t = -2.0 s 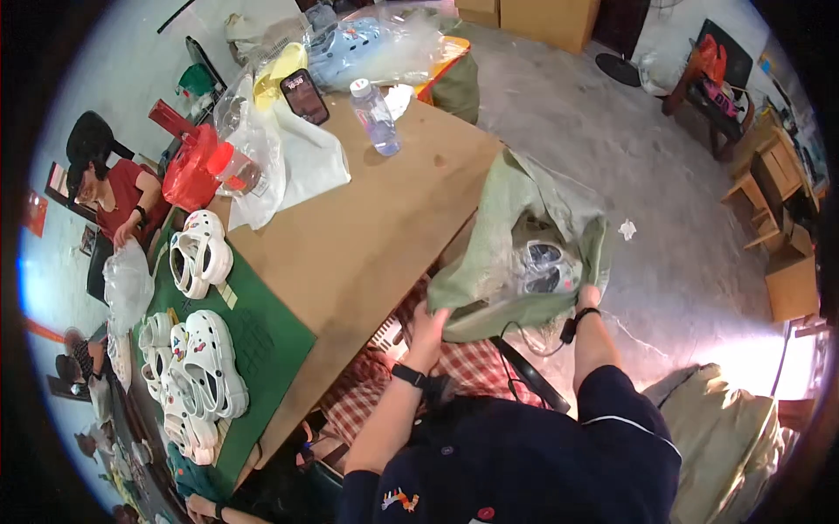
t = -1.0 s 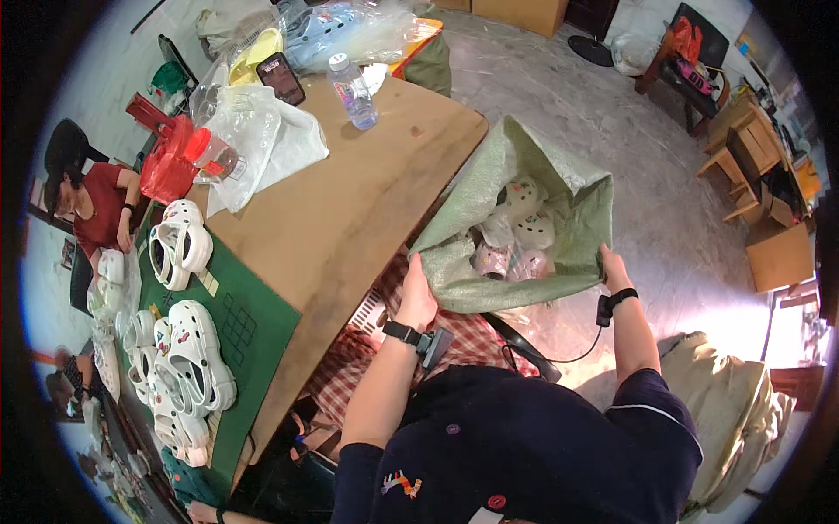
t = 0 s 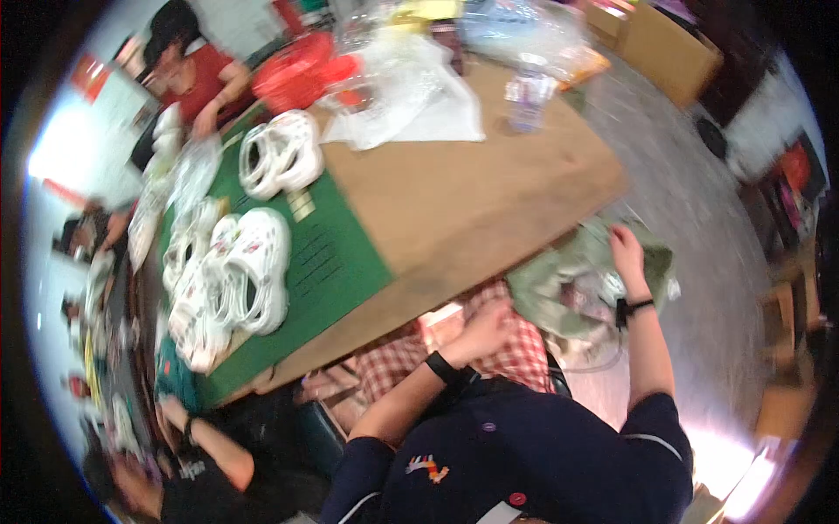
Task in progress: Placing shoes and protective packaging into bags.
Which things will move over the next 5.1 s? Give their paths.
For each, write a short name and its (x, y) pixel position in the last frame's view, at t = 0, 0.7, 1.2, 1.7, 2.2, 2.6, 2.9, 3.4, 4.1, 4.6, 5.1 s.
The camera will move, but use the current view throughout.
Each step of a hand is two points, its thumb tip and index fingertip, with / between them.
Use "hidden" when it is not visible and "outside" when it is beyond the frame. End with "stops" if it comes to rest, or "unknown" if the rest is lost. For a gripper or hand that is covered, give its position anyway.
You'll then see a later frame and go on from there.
pair of white clogs with colorful charms: (249, 271) (260, 258) (294, 245) (413, 189) (426, 203) (441, 196) (440, 198) (437, 200) (433, 203) (383, 235) (348, 274)
clear plastic bag: hidden hidden (283, 237) (398, 186) hidden hidden hidden hidden (450, 188) (351, 232) (341, 246)
left hand: (515, 325)/(513, 301) (248, 276)/(236, 275) (298, 280)/(290, 277) (417, 252)/(406, 237) (415, 215)/(410, 190) (419, 192)/(417, 188) (438, 219)/(438, 212) (427, 201)/(426, 190) (439, 204)/(433, 196) (280, 230)/(283, 223) (233, 271)/(240, 267)
right hand: (613, 235)/(612, 227) (325, 312)/(334, 274) (334, 249)/(346, 230) (497, 198)/(495, 175) (486, 210)/(499, 175) (442, 249)/(456, 215) (438, 245)/(455, 224) (434, 250)/(459, 199) (433, 264)/(463, 192) (390, 266)/(426, 180) (373, 222)/(371, 222)

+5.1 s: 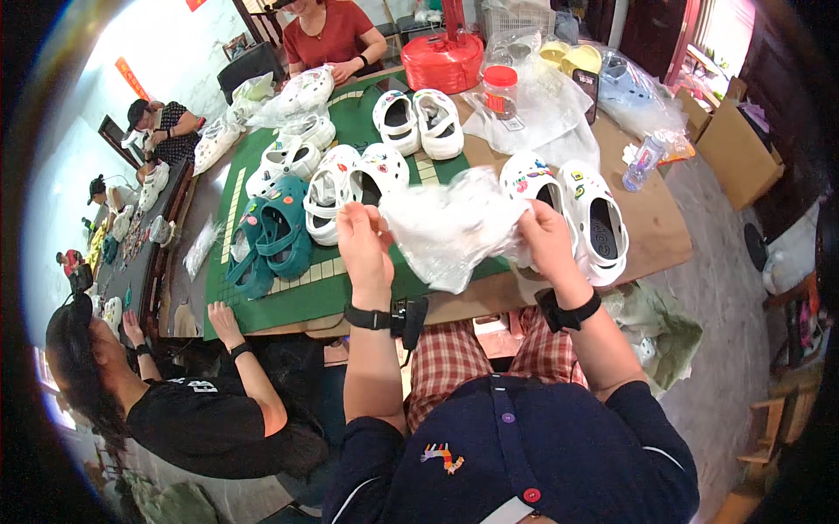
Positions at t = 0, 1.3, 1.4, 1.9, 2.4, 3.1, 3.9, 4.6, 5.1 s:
pair of white clogs with colorful charms: (564, 214) (564, 214) (564, 214) (564, 214) (564, 214) (564, 214) (564, 214) (563, 210) (580, 189)
clear plastic bag: (452, 225) (455, 195) (482, 193) (430, 203) (449, 233) (442, 235) (452, 230) (450, 240) (458, 222)
left hand: (357, 204)/(361, 205) (326, 153)/(332, 151) (349, 167)/(324, 163) (446, 257)/(456, 221) (429, 304)/(421, 275) (414, 316)/(417, 292) (433, 312)/(447, 288) (430, 333)/(445, 306) (474, 291)/(480, 263)
right hand: (517, 209)/(509, 210) (580, 176)/(571, 171) (600, 165)/(596, 154) (401, 337)/(354, 300) (480, 293)/(462, 249) (489, 282)/(470, 233) (523, 298)/(510, 277) (575, 215)/(579, 202) (603, 184)/(608, 190)

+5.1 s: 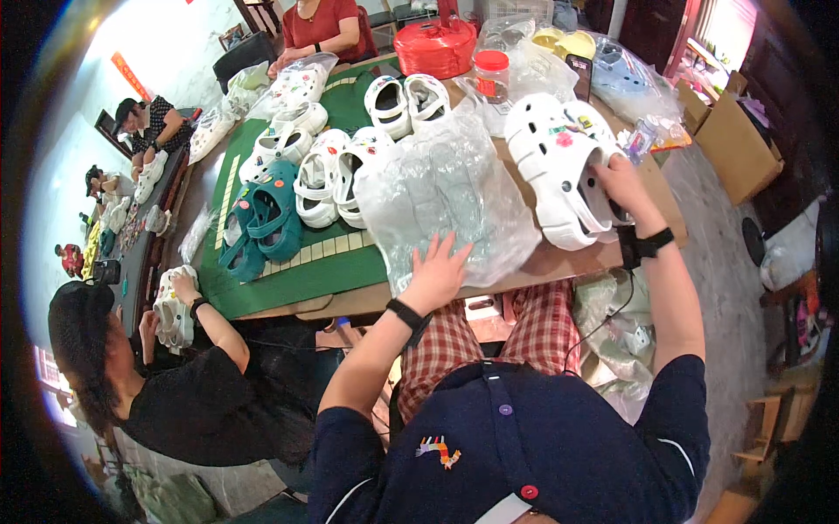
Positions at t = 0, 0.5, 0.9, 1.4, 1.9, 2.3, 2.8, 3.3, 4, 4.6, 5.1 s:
pair of white clogs with colorful charms: (566, 168) (526, 256) (543, 274) (528, 263) (520, 265) (515, 257) (519, 217) (493, 218) (502, 205) (503, 180) (503, 180)
clear plastic bag: (446, 203) (445, 177) (462, 169) (469, 169) (477, 169) (482, 163) (461, 175) (471, 170) (496, 188) (492, 191) (495, 195)
left hand: (462, 273)/(468, 245) (503, 238)/(512, 220) (473, 198)/(481, 194) (478, 222)/(486, 205) (442, 241)/(434, 241) (443, 238)/(442, 233) (475, 270)/(476, 265) (509, 300)/(509, 266) (539, 277)/(551, 242) (436, 267)/(436, 254) (491, 295)/(491, 275)
right hand: (593, 166)/(599, 173) (572, 259)/(561, 243) (568, 287)/(566, 276) (553, 265)/(561, 262) (547, 267)/(556, 265) (546, 257)/(548, 257) (541, 219)/(547, 220) (567, 221)/(567, 197) (573, 254)/(578, 245) (472, 282)/(471, 271) (545, 285)/(553, 274)

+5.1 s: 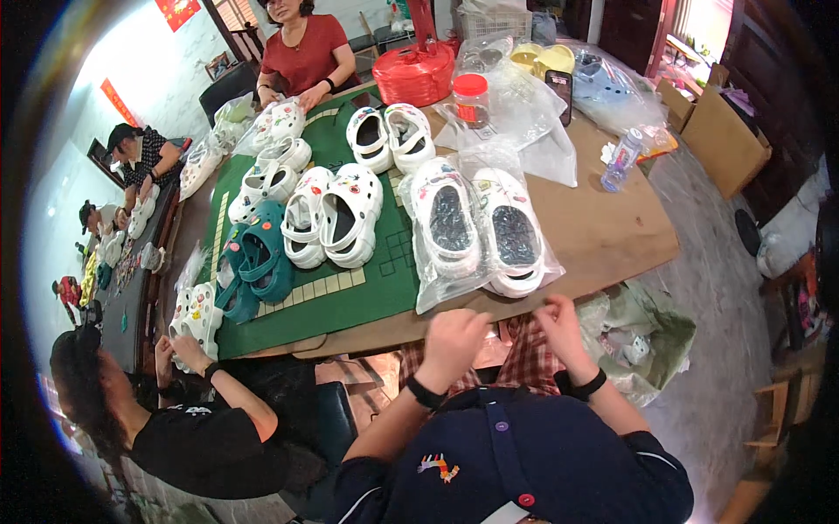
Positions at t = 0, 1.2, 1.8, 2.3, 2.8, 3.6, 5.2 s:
pair of white clogs with colorful charms: (476, 225) (476, 225) (476, 225) (476, 225) (480, 211) (482, 227) (490, 240)
clear plastic bag: (478, 229) (494, 232) (490, 233) (490, 234) (486, 230) (483, 242) (497, 253)
left hand: (480, 327)/(479, 309) (454, 287)/(448, 265) (436, 299)/(426, 271) (427, 311)/(423, 284) (458, 238)/(412, 217) (444, 306)/(440, 287) (394, 221)/(392, 234)
right hand: (535, 311)/(543, 298) (485, 307)/(479, 295) (462, 302)/(461, 285) (514, 324)/(512, 319) (525, 210)/(538, 195) (535, 289)/(539, 268) (491, 315)/(497, 296)

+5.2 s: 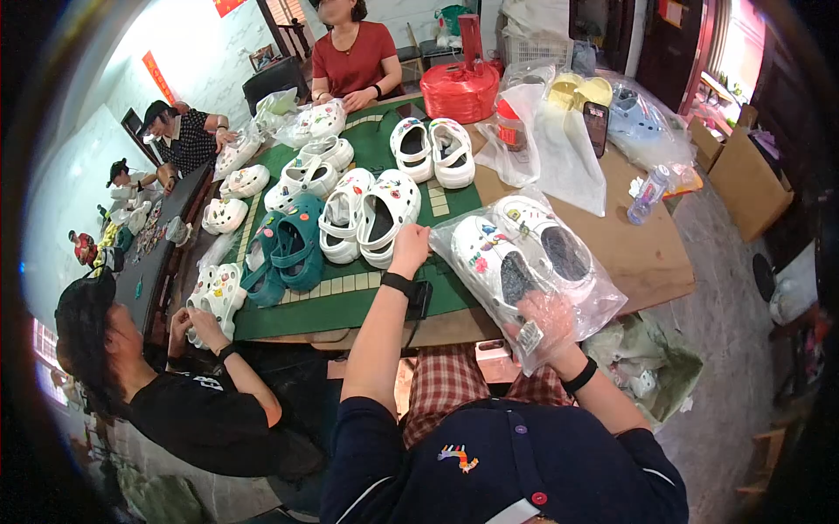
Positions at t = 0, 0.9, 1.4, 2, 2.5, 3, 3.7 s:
clear plastic bag: (527, 271) (531, 267) (522, 267) (520, 274) (540, 257) (537, 263) (546, 275)
left hand: (432, 227)/(427, 240) (420, 228)/(411, 221) (570, 363)/(583, 314) (555, 341)/(570, 318) (497, 336)/(489, 294) (461, 337)/(467, 315) (498, 284)/(461, 257)
right hand: (514, 328)/(523, 310) (517, 328)/(527, 315) (526, 332)/(517, 302) (515, 321)/(502, 294) (525, 358)/(522, 326) (593, 323)/(605, 298) (554, 264)/(546, 255)

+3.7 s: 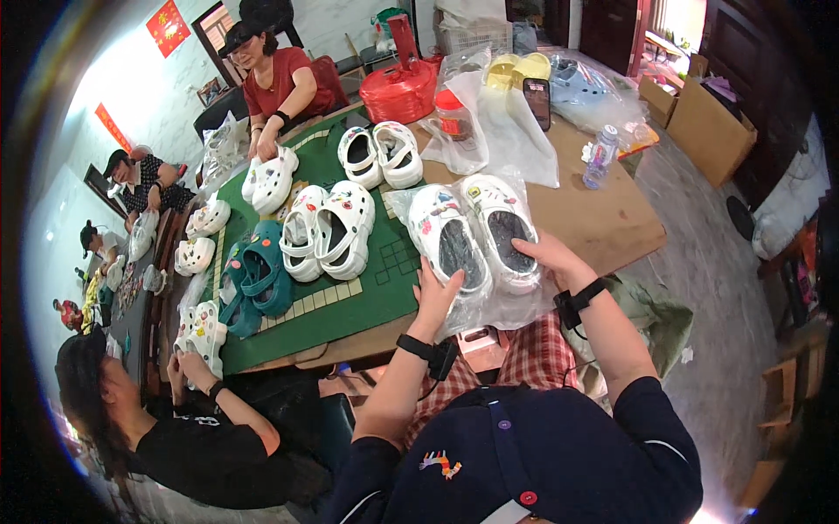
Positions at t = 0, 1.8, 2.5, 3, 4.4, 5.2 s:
green woven sack: (649, 321) (635, 321) (627, 322) stops
pair of white clogs with colorful charms: (473, 238) (623, 335) (622, 342) (622, 342) hidden hidden
clear plastic bag: (477, 253) (622, 332) (617, 342) (617, 342) hidden hidden
pair of white clogs with red charms: (326, 231) (326, 231) (326, 231) (329, 230) (465, 247) (474, 246)
crumpled clear plastic bag: hidden hidden hidden hidden (439, 273) (475, 269)
left hand: (463, 274)/(423, 254) (546, 339)/(545, 332) (428, 310)/(423, 289) (344, 280)/(334, 250) (499, 315)/(496, 294) (484, 320)/(435, 282)
right hand: (513, 243)/(506, 236) (605, 363)/(602, 361) (551, 290)/(552, 277) (538, 298)/(537, 288) (452, 281)/(456, 268) (491, 268)/(483, 265)

